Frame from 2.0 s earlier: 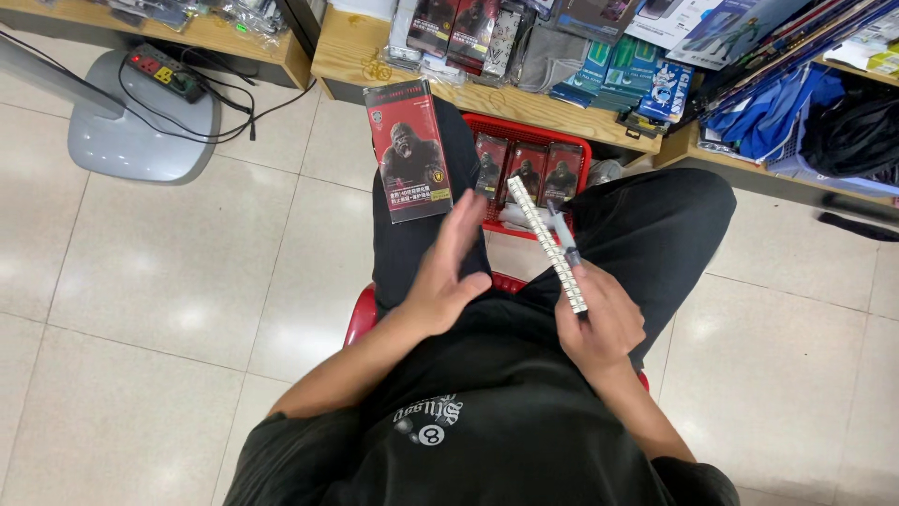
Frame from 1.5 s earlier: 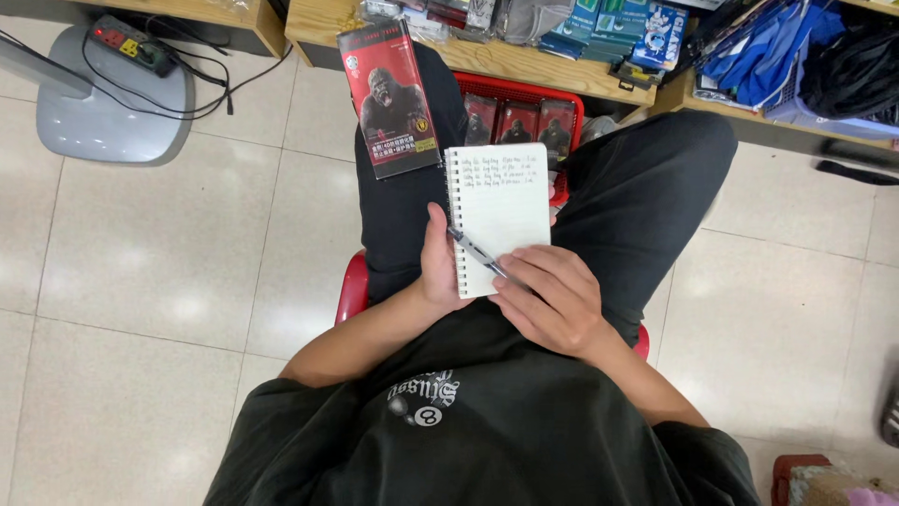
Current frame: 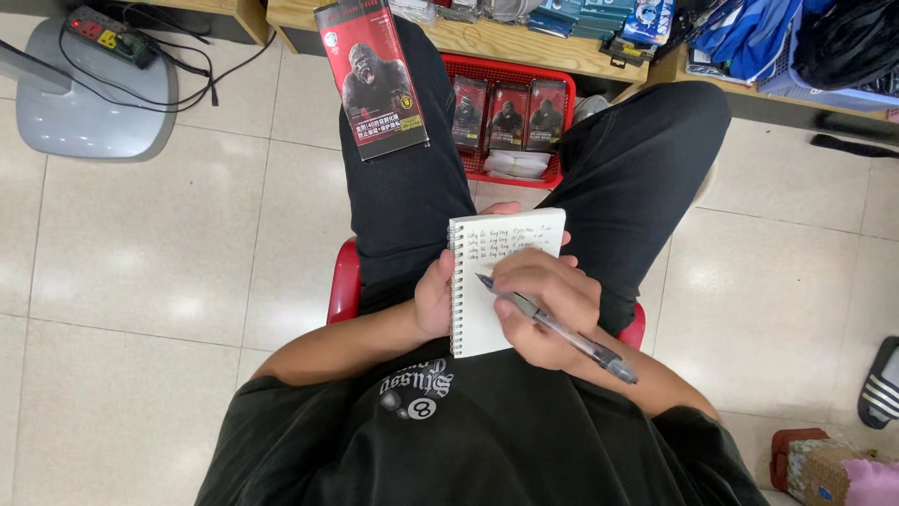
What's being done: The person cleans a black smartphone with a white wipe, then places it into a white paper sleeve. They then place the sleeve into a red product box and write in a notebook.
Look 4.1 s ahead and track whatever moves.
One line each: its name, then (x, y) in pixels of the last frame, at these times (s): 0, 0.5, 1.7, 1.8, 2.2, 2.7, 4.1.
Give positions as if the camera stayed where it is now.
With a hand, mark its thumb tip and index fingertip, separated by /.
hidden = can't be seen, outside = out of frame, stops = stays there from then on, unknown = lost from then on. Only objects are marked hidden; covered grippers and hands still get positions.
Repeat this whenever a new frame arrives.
right hand: (500, 291)/(495, 282) (499, 283)/(502, 285) (505, 278)/(504, 289) (506, 281)/(507, 292) (507, 279)/(507, 293) (508, 277)/(510, 296) (514, 274)/(513, 285)

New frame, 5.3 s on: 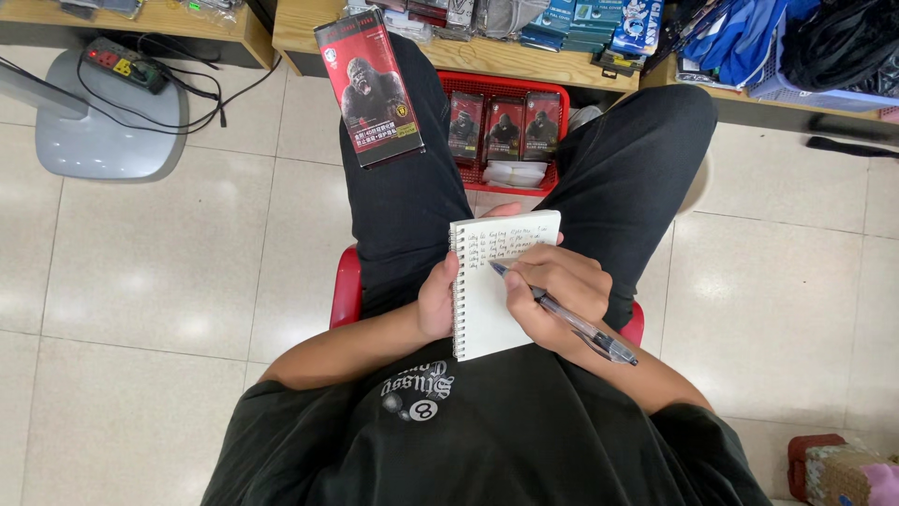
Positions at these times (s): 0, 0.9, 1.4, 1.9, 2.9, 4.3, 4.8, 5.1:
clear and black pen: (563, 313) (566, 315) (569, 313) (569, 311) (578, 310) (588, 312) (584, 308) (591, 309)
right hand: (509, 265)/(511, 279) (511, 266)/(514, 285) (516, 261)/(520, 284) (514, 262)/(517, 283) (521, 260)/(528, 286) (534, 256)/(543, 289) (530, 252)/(538, 285) (537, 255)/(544, 285)

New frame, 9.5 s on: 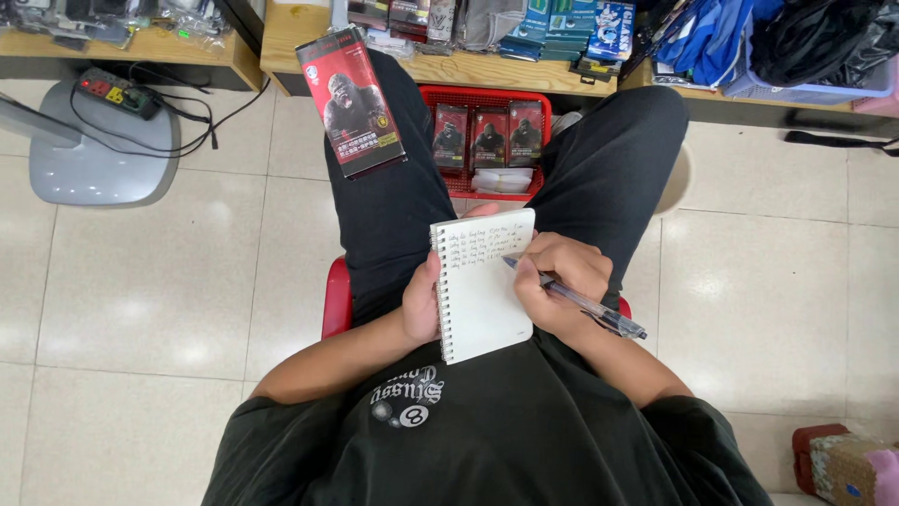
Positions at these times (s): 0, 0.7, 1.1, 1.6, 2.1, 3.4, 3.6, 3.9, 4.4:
white spiral notebook: (483, 284) (478, 265) (475, 243) (530, 141) (578, 96) (555, 121) (566, 123) (564, 124) (552, 147)
clear and black pen: (575, 297) (599, 267) (559, 229) (604, 187) (630, 162) (617, 160) (626, 163) (628, 161) (619, 168)
red gorilla product box: (350, 103) (350, 103) (350, 103) (350, 103) (356, 88) (404, 57) (404, 50) outside outside
left hand: (427, 250)/(487, 201) (425, 223)/(474, 177) (420, 196)/(461, 154) (414, 152)/(394, 97) (412, 144)/(348, 69) (348, 71)/(417, 58) (347, 67)/(415, 52) outside (383, 16)/outside
right hand: (521, 247)/(532, 281) (561, 218)/(584, 243) (516, 201)/(536, 203) (570, 155)/(564, 154) (599, 125)/(598, 127) (578, 138)/(578, 131) (589, 141)/(585, 135) (590, 139)/(587, 134) (578, 154)/(569, 141)

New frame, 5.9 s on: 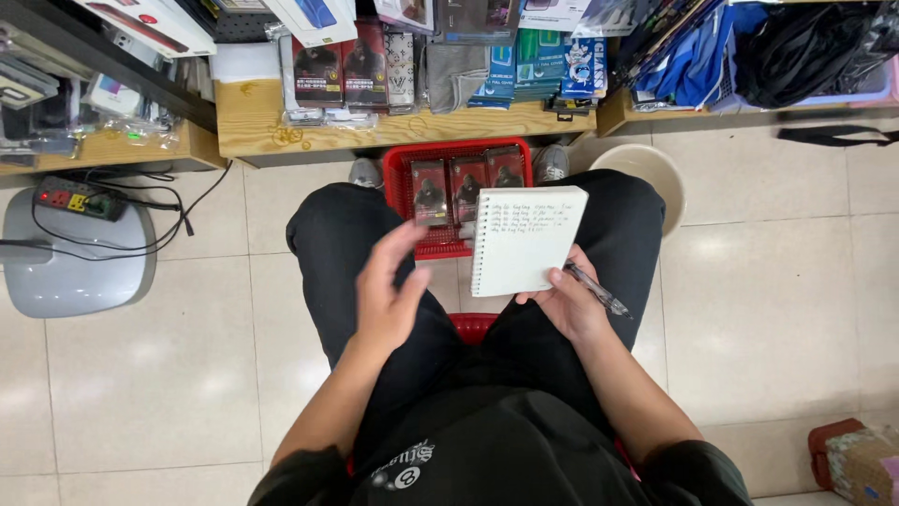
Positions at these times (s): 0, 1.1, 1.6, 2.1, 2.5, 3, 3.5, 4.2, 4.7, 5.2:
white spiral notebook: (527, 240) (414, 213) (444, 232) (496, 232) (486, 241) (506, 223) (480, 159) (459, 194) (465, 188) (465, 185)
clear and black pen: (598, 291) (566, 255) (544, 239) (557, 239) (546, 246) (565, 236) (506, 167) (479, 194) (485, 186) (457, 185)
left hand: (426, 270)/(412, 226) (387, 203)/(401, 195) (422, 215)/(424, 208) (457, 247)/(424, 215) (418, 380)/(417, 381) (550, 410)/(556, 409) (589, 385)/(586, 373) (562, 308)/(575, 288) (552, 268)/(556, 241) (547, 260)/(543, 239)
right hand: (553, 271)/(551, 259) (546, 251)/(533, 238) (527, 253)/(518, 240) (530, 255)/(524, 254) (522, 260)/(519, 263) (537, 250)/(533, 249) (492, 174)/(498, 176) (464, 206)/(471, 208) (483, 197)/(488, 196) (479, 199)/(492, 193)

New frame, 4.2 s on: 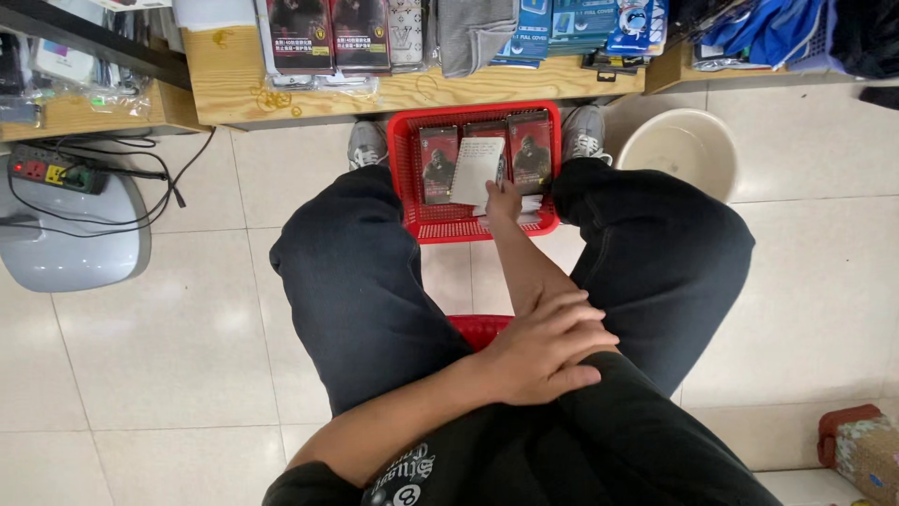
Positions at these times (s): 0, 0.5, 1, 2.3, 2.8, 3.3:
white spiral notebook: (476, 169) (483, 160) (484, 158) (481, 166) (476, 171) (555, 87)
clear and black pen: (500, 170) (507, 159) (474, 159) (474, 159) (485, 161) (578, 107)
left hand: (599, 374)/(613, 340) (593, 335)/(597, 290) (586, 321)/(581, 280) (579, 319)/(577, 276) (583, 330)/(583, 283) (586, 349)/(592, 306)
right hand: (483, 183)/(490, 185) (504, 172)/(509, 169) (499, 175)/(514, 168) (468, 186)/(503, 159) (474, 178)/(490, 180) (565, 111)/(571, 108)

